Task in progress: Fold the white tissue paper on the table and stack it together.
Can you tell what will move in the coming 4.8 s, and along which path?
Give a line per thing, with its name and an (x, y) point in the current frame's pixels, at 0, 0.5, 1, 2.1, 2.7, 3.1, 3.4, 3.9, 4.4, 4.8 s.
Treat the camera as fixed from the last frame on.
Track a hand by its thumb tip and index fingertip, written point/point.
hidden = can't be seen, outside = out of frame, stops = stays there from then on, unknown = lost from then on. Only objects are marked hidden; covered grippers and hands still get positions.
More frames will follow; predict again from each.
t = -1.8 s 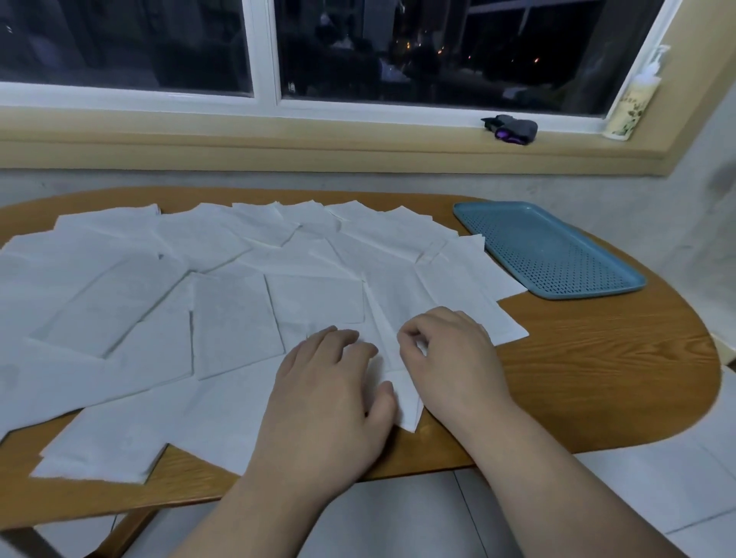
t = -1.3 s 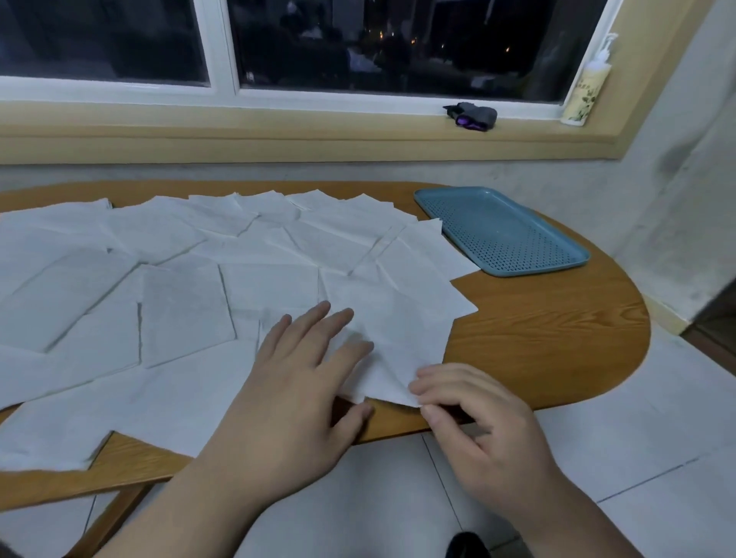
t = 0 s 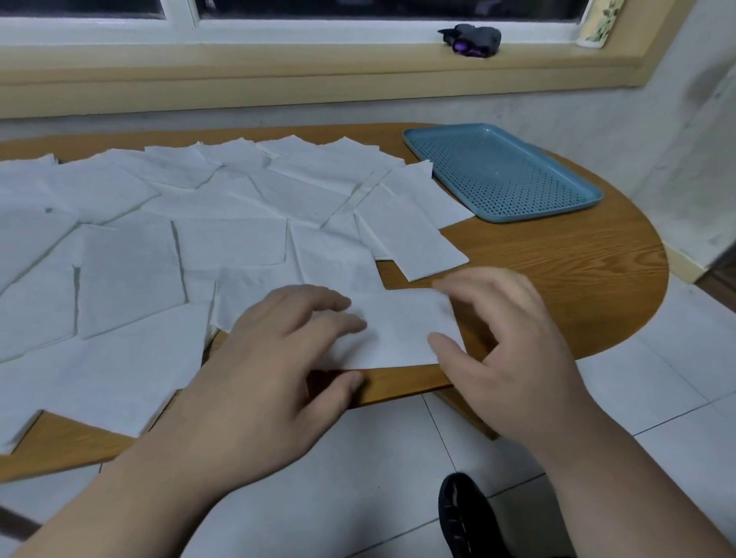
white folded tissue: (385, 328) (401, 364) (432, 339) (419, 344) (423, 372) hidden hidden hidden hidden hidden
white folded tissue: (411, 235) (411, 235) (411, 235) (400, 222) (402, 325) (420, 341) (416, 345) (429, 344) stops
left hand: (358, 375)/(359, 328) (390, 446)/(386, 390) (391, 351)/(401, 259) (355, 321)/(361, 323) (359, 318)/(375, 278) (390, 333)/(408, 294) (377, 345)/(383, 341) (373, 308)/(373, 306) (368, 299)/(374, 301) (370, 310)/(374, 313)
right hand: (432, 330)/(429, 283) (440, 372)/(429, 381) (459, 294)/(462, 252) (422, 249)/(415, 261) (468, 283)/(460, 276) (453, 292)/(469, 241) (451, 297)/(442, 259) (430, 227)/(430, 216) (451, 217)/(447, 227) (455, 233)/(450, 246)

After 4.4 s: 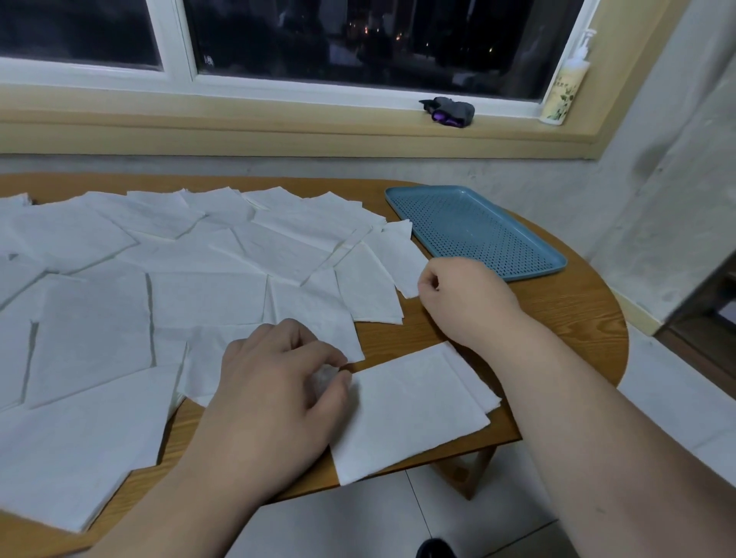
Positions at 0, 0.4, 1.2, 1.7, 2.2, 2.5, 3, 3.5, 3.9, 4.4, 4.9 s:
white folded tissue: (405, 412) (408, 415) hidden hidden hidden hidden hidden hidden hidden (436, 447) hidden
white folded tissue: (400, 260) (414, 273) (430, 403) (411, 416) (409, 434) (406, 436) (406, 441) (402, 435) (430, 423) (432, 388) (421, 415)
left hand: (346, 372)/(352, 370) (347, 383)/(351, 382) (379, 397)/(385, 354) (363, 411)/(377, 383) (355, 415)/(347, 400) (352, 415)/(342, 412) (343, 417)/(351, 394) (317, 402)/(341, 385) (355, 382)/(343, 385) (364, 353)/(352, 368) (357, 394)/(351, 406)
right hand: (429, 280)/(425, 290) (433, 296)/(427, 308) (472, 337)/(470, 349) (439, 364)/(433, 327) (438, 382)/(445, 378) (434, 382)/(434, 366) (432, 388)/(442, 382) (439, 383)/(449, 389) (456, 357)/(453, 362) (463, 324)/(464, 322) (446, 349)/(453, 352)

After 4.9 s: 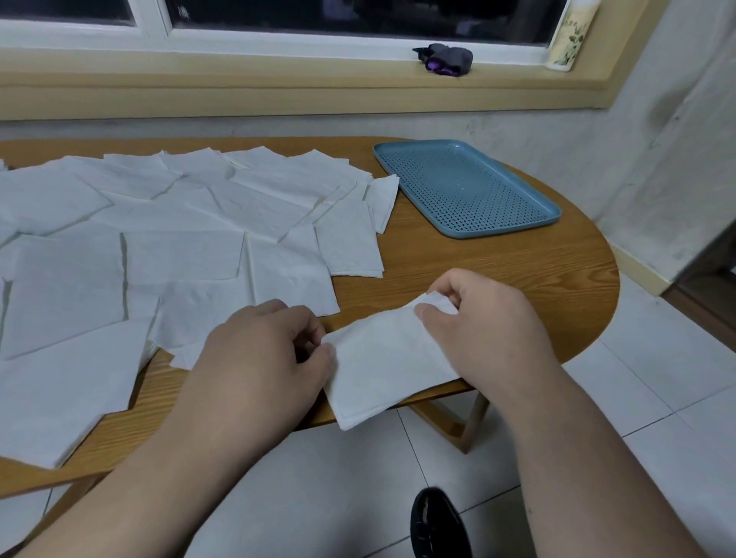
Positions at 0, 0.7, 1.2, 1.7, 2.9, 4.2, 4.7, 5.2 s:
white folded tissue: (389, 359) (394, 357) (388, 371) (378, 364) (371, 361) (318, 398) stops
white folded tissue: (348, 239) (348, 239) (348, 239) (348, 239) (342, 237) (366, 349) (382, 375) (370, 367)
left hand: (328, 342)/(320, 353) (317, 342)/(310, 350) (335, 363)/(332, 353) (332, 369)/(335, 363) (289, 319)/(298, 333) (313, 311)/(312, 313) (348, 362)/(357, 352) (338, 314)/(342, 270)
right hand: (423, 299)/(430, 301) (430, 282)/(441, 293) (418, 305)/(416, 316) (416, 297)/(415, 313) (373, 258)/(373, 266) (434, 282)/(423, 291) (412, 329)/(401, 298) (414, 345)/(389, 308)

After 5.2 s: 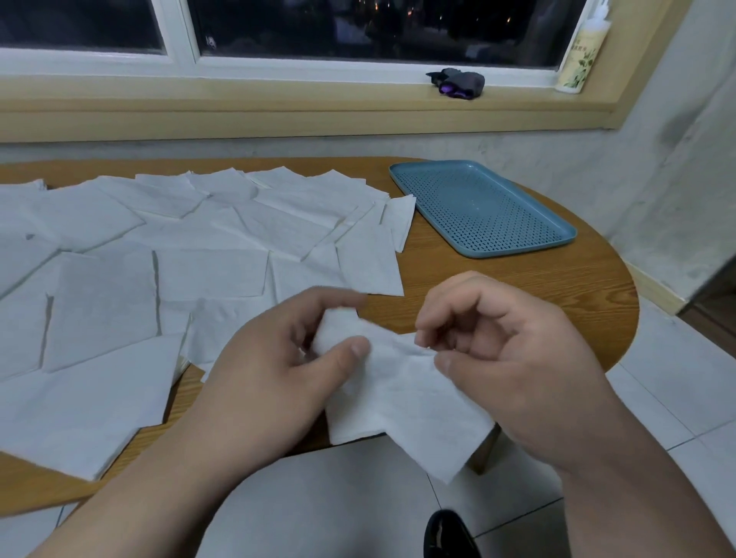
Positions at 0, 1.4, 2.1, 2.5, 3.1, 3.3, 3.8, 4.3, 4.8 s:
white folded tissue: (405, 389) (396, 383) (390, 380) (395, 382) hidden hidden hidden hidden hidden
white folded tissue: (369, 260) (369, 260) (364, 255) (403, 256) (412, 381) (396, 404) (404, 374) (407, 388) (395, 378)
left hand: (369, 335)/(373, 292) (346, 364)/(353, 340) (337, 358)/(344, 356) (335, 354)/(345, 354) (378, 390)/(362, 255) (347, 407)/(326, 285) (342, 368)/(361, 357) (340, 384)/(355, 380) (335, 372)/(354, 362)
right hand: (442, 367)/(421, 331) (446, 339)/(438, 333) (377, 273)/(406, 280) (419, 255)/(442, 266) (448, 375)/(439, 349) (454, 380)/(426, 371) (448, 338)/(425, 335) (465, 349)/(429, 348) (461, 339)/(422, 333)

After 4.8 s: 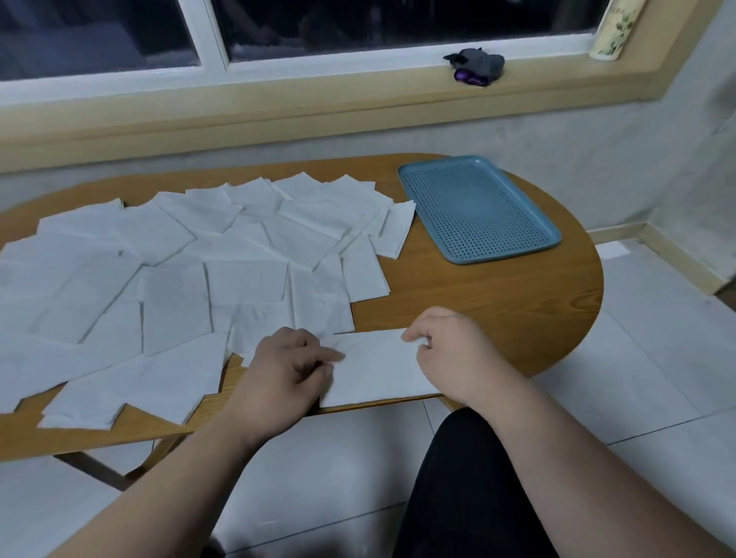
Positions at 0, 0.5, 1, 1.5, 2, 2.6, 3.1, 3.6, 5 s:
white folded tissue: (377, 367) (395, 359) (514, 307) (535, 302) stops
white folded tissue: (320, 299) (320, 299) (320, 299) (320, 299) (320, 299) (315, 297) (367, 330) (361, 354) (366, 388)
white folded tissue: hidden hidden hidden hidden hidden hidden (285, 318) (281, 333) (281, 333)
left hand: (328, 365)/(343, 357) (358, 366)/(364, 354) (510, 348)/(510, 315) (419, 336)/(419, 314) (314, 340)/(316, 326) (304, 337)/(309, 331) (339, 391)/(342, 363) (350, 434)/(349, 409) (346, 393)/(345, 406)
right hand: (427, 341)/(399, 334) (426, 346)/(419, 336) (540, 317)/(549, 313) (461, 295)/(461, 296) (378, 277)/(386, 278) (343, 325)/(344, 317) (396, 384)/(407, 372) (405, 405)/(395, 351) (409, 365)/(401, 375)

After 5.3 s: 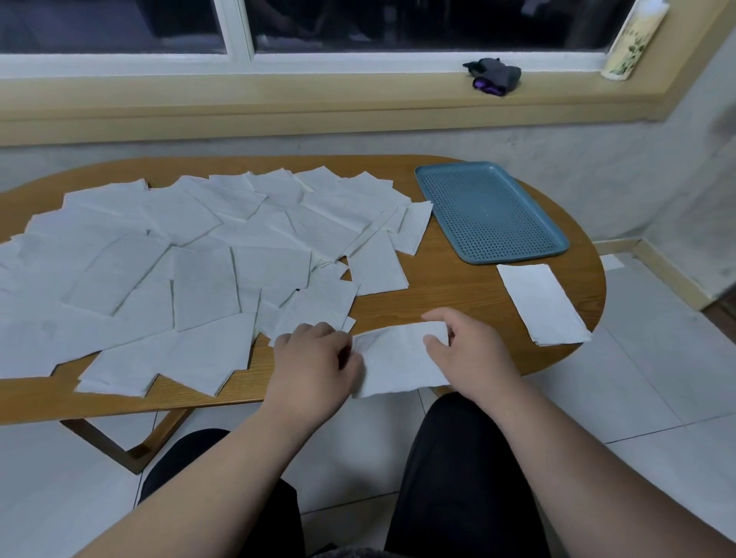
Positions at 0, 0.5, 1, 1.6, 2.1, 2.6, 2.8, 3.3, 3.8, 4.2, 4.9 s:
white folded tissue: (317, 307) (317, 307) (297, 317) (286, 327) (375, 332) (409, 351) (409, 351) (403, 354) (395, 354) (412, 347) (412, 347)
white folded tissue: hidden hidden hidden hidden (291, 316) (291, 316) (291, 316) (291, 316) (291, 316) (301, 325) (316, 374)
left hand: (352, 352)/(343, 365) (261, 356)/(276, 336) (244, 364)/(255, 361) (276, 336)/(261, 291) (344, 330)/(341, 338) (368, 334)/(366, 312) (372, 333)/(370, 313) (368, 338)/(369, 316) (358, 349)/(349, 330) (287, 370)/(290, 358) (272, 381)/(285, 372)
right hand: (428, 333)/(420, 316) (325, 340)/(322, 324) (301, 340)/(302, 348) (322, 311)/(318, 317) (415, 312)/(419, 303) (449, 335)/(455, 295) (451, 333)/(443, 307) (442, 340)/(432, 328) (441, 339)/(434, 338) (308, 356)/(314, 335) (349, 358)/(349, 369)

